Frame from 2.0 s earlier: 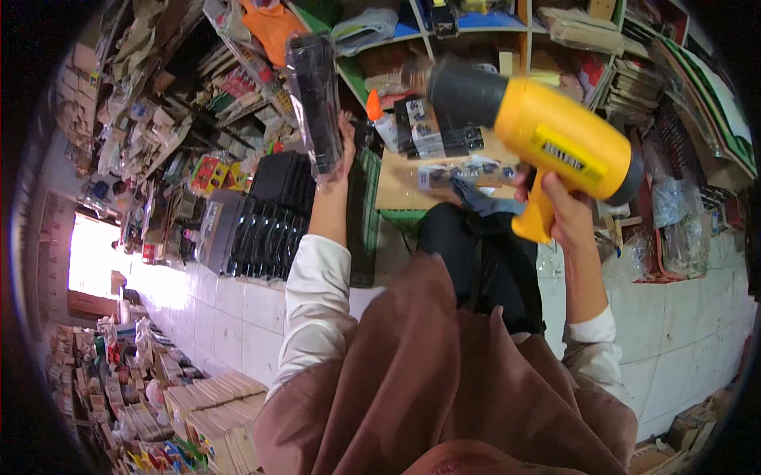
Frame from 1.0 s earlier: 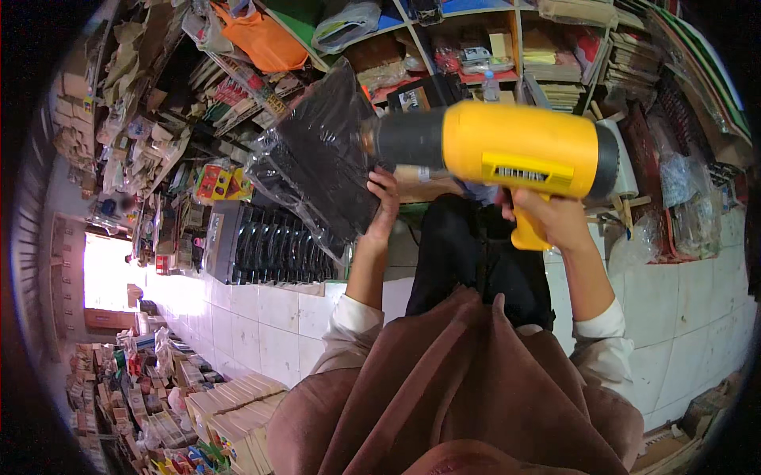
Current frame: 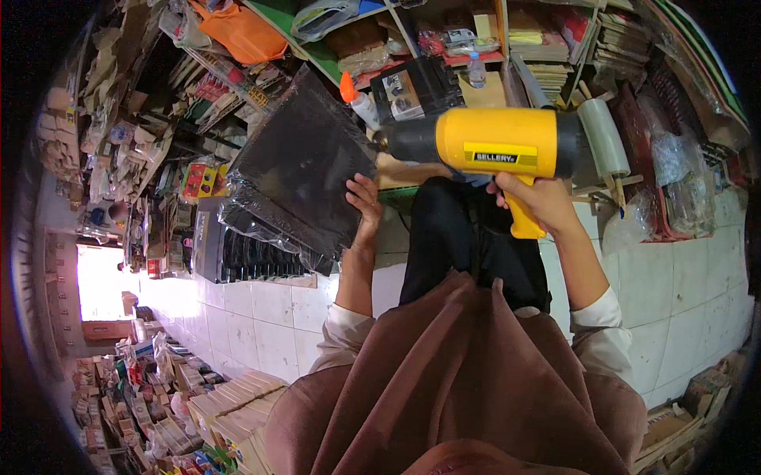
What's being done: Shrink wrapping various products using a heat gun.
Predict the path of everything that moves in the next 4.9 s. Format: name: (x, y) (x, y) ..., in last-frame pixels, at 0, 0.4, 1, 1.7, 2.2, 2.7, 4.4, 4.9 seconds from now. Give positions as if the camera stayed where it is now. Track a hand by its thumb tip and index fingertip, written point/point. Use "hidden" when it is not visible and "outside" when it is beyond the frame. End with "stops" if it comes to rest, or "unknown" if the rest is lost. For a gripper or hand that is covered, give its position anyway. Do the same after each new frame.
yellow heat gun: (487, 140) (497, 133) (494, 155) (535, 184) (526, 201) (515, 230) (520, 183) (532, 160)
black plastic case in clear film: (297, 170) (305, 180) (303, 193) (315, 192) (339, 193) (338, 140) (356, 157) (353, 150)
left hand: (353, 187)/(356, 174) (350, 199)/(353, 190) (351, 209)/(382, 183) (348, 203)/(363, 183) (335, 209)/(348, 191) (317, 187)/(322, 175) (352, 177)/(340, 154) (331, 187)/(315, 164)
right hand: (499, 177)/(495, 166) (507, 170)/(502, 161) (503, 179)/(497, 178) (538, 213)/(528, 205) (537, 245)/(519, 220) (518, 264)/(513, 252) (523, 224)/(523, 205) (528, 193)/(529, 183)

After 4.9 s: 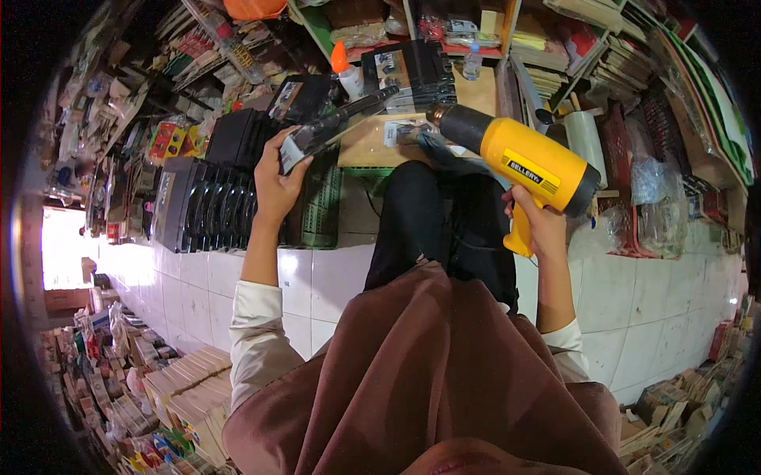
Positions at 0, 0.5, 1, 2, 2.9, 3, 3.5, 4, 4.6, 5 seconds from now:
yellow heat gun: (523, 159) (580, 207) (526, 249) (555, 239) (491, 45) (483, 60) (497, 75) (492, 79) (495, 76) (489, 77)
black plastic case in clear film: (339, 121) (338, 135) (400, 181) (267, 174) (323, 141) (330, 114) (345, 74) (381, 55) (409, 62) (396, 63)
left hand: (309, 157)/(296, 131) (315, 158)/(302, 141) (363, 203)/(364, 197) (295, 171)/(304, 151) (282, 169)/(295, 150) (284, 154)/(293, 137) (321, 82)/(317, 82) (361, 60)/(358, 61) (410, 77)/(403, 80) (392, 74)/(393, 75)
right hand: (516, 191)/(517, 181) (575, 241)/(568, 229) (523, 282)/(527, 271) (556, 278)/(544, 250) (487, 60)/(471, 74) (485, 69)/(471, 80) (482, 87)/(486, 97) (477, 95)/(482, 100) (473, 108)/(503, 97) (471, 123)/(499, 105)

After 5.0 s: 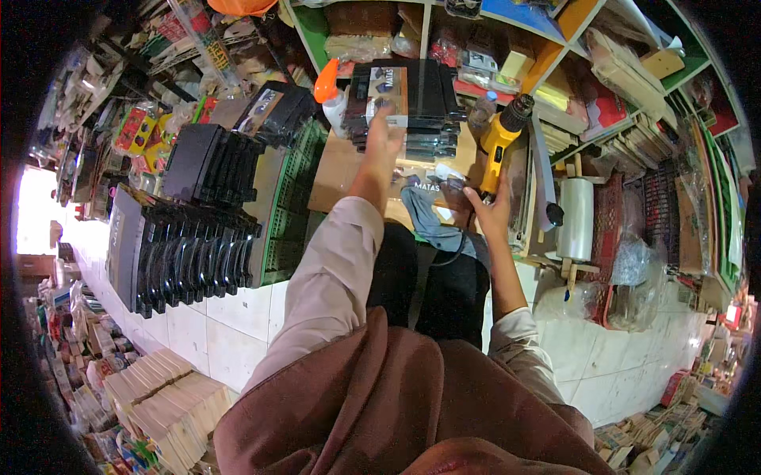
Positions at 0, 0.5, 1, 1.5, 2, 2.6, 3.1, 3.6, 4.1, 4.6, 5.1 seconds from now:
yellow heat gun: (501, 134) (499, 136) (499, 136) (499, 136) (499, 136) (499, 136) (499, 136) (499, 136) (506, 135) (511, 131) (565, 263)
black plastic case in clear film: (276, 113) (276, 113) (275, 110) (273, 96) (246, 90) (367, 246) (401, 313) (399, 312) (404, 296) (369, 268) (253, 220)
left hand: (390, 107)/(391, 106) (275, 152)/(282, 147) (286, 130)/(292, 132) (282, 109)/(287, 110) (266, 107)/(272, 107) (338, 296)/(339, 261) (367, 302)/(362, 254) (365, 302)/(361, 260) (365, 285)/(371, 274) (307, 260)/(325, 252) (280, 224)/(304, 212)
right hand: (468, 189)/(504, 170) (472, 236)/(498, 210) (463, 237)/(485, 211) (451, 242)/(471, 210) (385, 221)/(405, 176) (453, 282)/(448, 251) (460, 305)/(472, 281) (414, 284)/(412, 266) (499, 148)/(507, 155) (520, 155)/(496, 164) (534, 293)/(531, 274)

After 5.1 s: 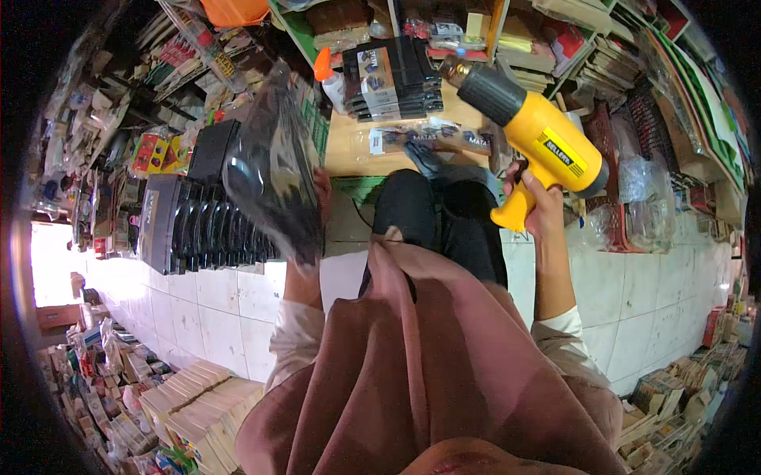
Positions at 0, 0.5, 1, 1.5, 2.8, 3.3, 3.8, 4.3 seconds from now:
yellow heat gun: (539, 134) (487, 190) (453, 222) (469, 183) (470, 179) (484, 121) (463, 184) (517, 232)
black plastic case in clear film: (276, 166) (275, 164) (282, 165) (279, 168) (268, 181) (287, 201) (269, 199) (315, 145)
left hand: (298, 180)/(317, 166) (304, 189)/(325, 164) (320, 180)/(336, 166) (312, 185)/(320, 172) (308, 193)/(325, 179) (320, 211)/(333, 207) (321, 202)/(359, 185) (280, 176)/(298, 159)
right hand: (525, 171)/(518, 160) (487, 238)/(479, 211) (462, 262)/(459, 236) (473, 234)/(468, 207) (477, 210)/(476, 200) (489, 162)/(481, 155) (467, 210)/(461, 210) (512, 263)/(505, 252)

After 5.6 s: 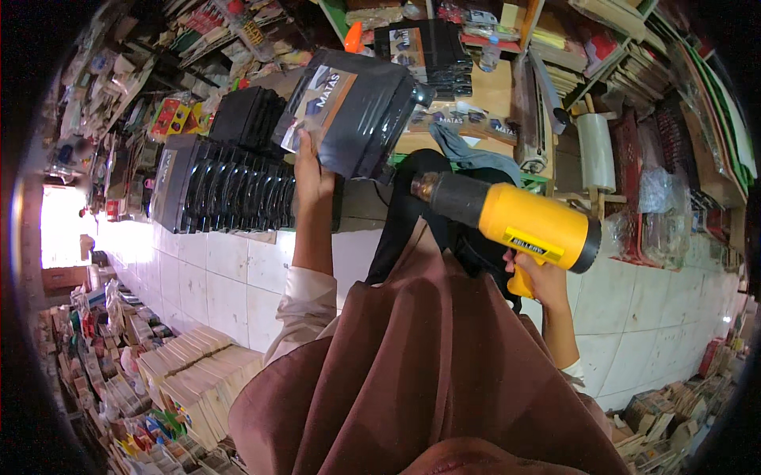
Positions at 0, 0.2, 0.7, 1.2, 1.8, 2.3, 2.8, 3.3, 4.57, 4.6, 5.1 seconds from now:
yellow heat gun: (517, 221) (501, 217) (503, 215) (523, 165) (563, 157) (590, 225) (513, 214) (584, 241) (501, 233) (501, 226) (486, 248)
black plastic case in clear film: (351, 115) (346, 111) (341, 122) (362, 113) (353, 120) (419, 158) (388, 106) (395, 159) (336, 165) (335, 166) (322, 156)
left hand: (302, 130)/(324, 121) (310, 121)/(310, 114) (323, 118)/(306, 110) (349, 138)/(336, 109) (326, 134)/(310, 113) (372, 180)/(378, 174) (362, 135)/(371, 134) (336, 156)/(350, 151) (359, 176)/(378, 179) (360, 175)/(379, 180) (360, 160)/(381, 162)
right hand: (518, 253)/(518, 239) (505, 252)/(507, 238) (505, 249)/(509, 235) (518, 205)/(523, 190) (555, 185)/(555, 180) (584, 252)/(573, 244) (505, 251)/(508, 245) (579, 267)/(570, 259) (510, 263)/(511, 240) (510, 258)/(511, 236) (492, 290)/(491, 267)

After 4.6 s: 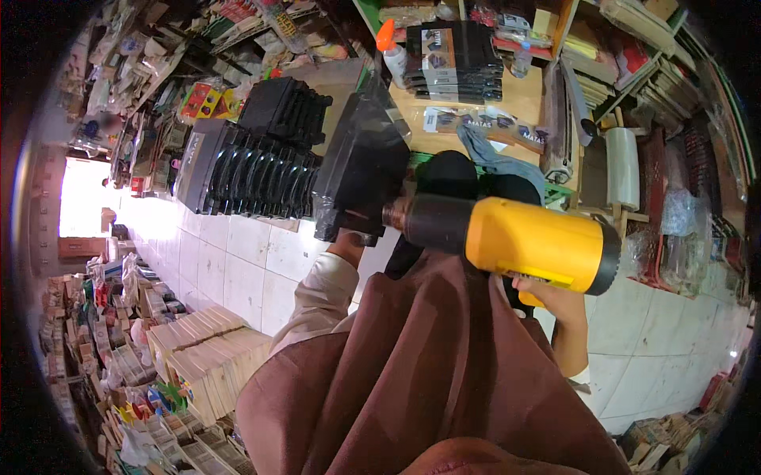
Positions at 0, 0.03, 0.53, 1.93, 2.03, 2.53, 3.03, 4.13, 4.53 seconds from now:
yellow heat gun: (517, 240) (518, 233) (500, 254) (548, 161) (541, 189) (526, 224) (546, 232) (582, 163) (502, 136)
black plastic case in clear film: (361, 160) (360, 161) (349, 149) (333, 151) (332, 144) (331, 133) (347, 105) (459, 33) (456, 37)
left hand: (383, 172)/(402, 177) (384, 172)/(403, 178) (385, 157)/(406, 161) (374, 162)/(389, 160) (368, 158)/(382, 152) (357, 144)/(375, 142) (357, 122)/(369, 121) (425, 60)/(431, 65) (445, 206)/(428, 180)
right hand: (523, 272)/(527, 249) (523, 266)/(526, 244) (503, 297)/(503, 274) (542, 206)/(540, 184) (540, 233)/(538, 208) (523, 267)/(522, 244) (537, 266)/(534, 253) (559, 182)/(561, 182) (491, 158)/(502, 151)

